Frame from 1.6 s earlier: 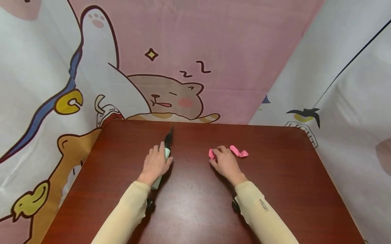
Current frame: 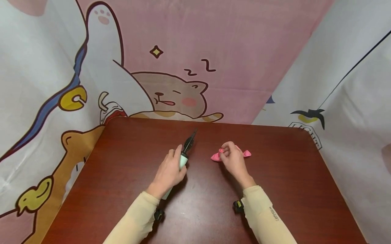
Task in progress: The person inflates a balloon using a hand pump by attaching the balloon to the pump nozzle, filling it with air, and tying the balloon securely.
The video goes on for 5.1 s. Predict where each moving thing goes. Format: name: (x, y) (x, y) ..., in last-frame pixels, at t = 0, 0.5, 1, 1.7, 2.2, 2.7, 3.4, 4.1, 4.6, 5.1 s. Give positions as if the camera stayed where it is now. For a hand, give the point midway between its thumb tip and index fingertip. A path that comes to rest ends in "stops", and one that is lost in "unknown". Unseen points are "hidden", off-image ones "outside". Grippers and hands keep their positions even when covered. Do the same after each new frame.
mint green hand pump with black nozzle: (182, 163) (192, 170) (196, 173) (198, 174) (200, 174) (204, 173) (206, 175) (207, 175) (209, 171) (209, 171)
pink balloon: (217, 157) (217, 153) (222, 145) (222, 145) (222, 144) (225, 139) (233, 135) (232, 138) (231, 132) (232, 132)
left hand: (187, 155) (196, 163) (201, 167) (203, 168) (206, 168) (209, 167) (212, 180) (214, 179) (215, 175) (215, 175)
right hand: (226, 152) (225, 149) (226, 141) (228, 137) (232, 140) (226, 140) (231, 134) (231, 136) (228, 135) (230, 132)

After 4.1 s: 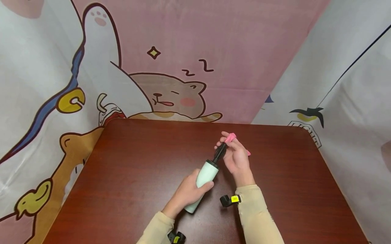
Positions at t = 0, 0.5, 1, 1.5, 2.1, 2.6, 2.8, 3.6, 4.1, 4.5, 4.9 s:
pink balloon: (230, 138) (229, 132) (230, 131) (229, 133) (233, 133) (232, 132) (233, 132) (254, 123) (260, 123) (246, 123) (245, 124)
left hand: (213, 179) (214, 175) (214, 175) (215, 176) (216, 179) (216, 179) (216, 180) (211, 187) (205, 193) (213, 181) (212, 178)
right hand: (229, 136) (227, 135) (229, 132) (228, 133) (233, 134) (231, 136) (233, 136) (248, 129) (259, 125) (240, 131) (239, 131)

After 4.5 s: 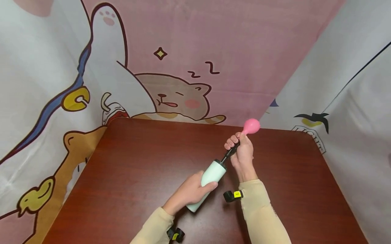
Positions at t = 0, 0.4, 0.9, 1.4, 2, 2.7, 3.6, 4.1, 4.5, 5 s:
pink balloon: (251, 126) (249, 127) (274, 123) (250, 130) (276, 125) (255, 133) (269, 128) (259, 133) (279, 129) (263, 130)
left hand: (216, 184) (215, 181) (207, 184) (212, 178) (208, 184) (215, 179) (211, 185) (216, 183) (210, 187) (211, 178)
right hand: (245, 134) (244, 134) (263, 129) (242, 137) (265, 131) (246, 141) (257, 136) (251, 140) (269, 135) (253, 137)

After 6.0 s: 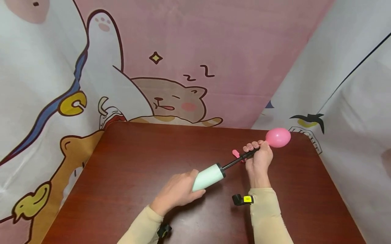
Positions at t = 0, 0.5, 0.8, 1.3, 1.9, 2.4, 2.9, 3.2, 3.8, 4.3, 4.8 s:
pink balloon: (278, 138) (263, 137) (284, 132) (267, 136) (273, 134) (269, 136) (260, 138) (280, 135) (260, 140) (275, 135) (269, 137)
left hand: (205, 186) (214, 184) (208, 190) (211, 189) (211, 188) (209, 188) (212, 187) (209, 191) (212, 187) (213, 191) (211, 192)
right hand: (265, 142) (254, 144) (270, 139) (256, 143) (261, 141) (257, 143) (251, 144) (268, 140) (251, 147) (264, 141) (258, 144)

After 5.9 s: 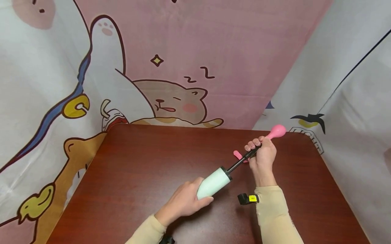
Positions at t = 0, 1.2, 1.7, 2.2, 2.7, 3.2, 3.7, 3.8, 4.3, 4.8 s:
pink balloon: (277, 131) (278, 129) (257, 132) (284, 126) (258, 130) (285, 126) (266, 130) (260, 131) (275, 127) (273, 128)
left hand: (213, 193) (209, 194) (218, 186) (211, 196) (217, 187) (213, 194) (215, 190) (217, 188) (213, 192) (211, 194)
right hand: (266, 139) (267, 136) (251, 141) (274, 135) (250, 142) (271, 137) (256, 141) (252, 142) (264, 138) (262, 140)

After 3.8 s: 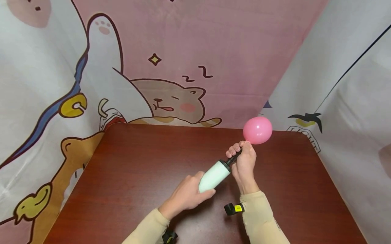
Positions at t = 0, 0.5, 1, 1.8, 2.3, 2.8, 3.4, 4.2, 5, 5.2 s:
mint green hand pump with black nozzle: (216, 174) (215, 177) (213, 179) (212, 182) (214, 177) (214, 178) (215, 176) (216, 175) (216, 179) (218, 176)
pink balloon: (258, 130) (273, 126) (270, 127) (290, 128) (263, 131) (271, 124) (258, 131) (260, 130) (266, 128) (264, 129)
left hand: (215, 187) (211, 191) (209, 193) (208, 195) (212, 190) (211, 191) (214, 189) (215, 188) (213, 193) (217, 190)
right hand: (249, 142) (262, 137) (260, 139) (276, 137) (251, 143) (258, 138) (247, 144) (247, 143) (253, 142) (250, 143)

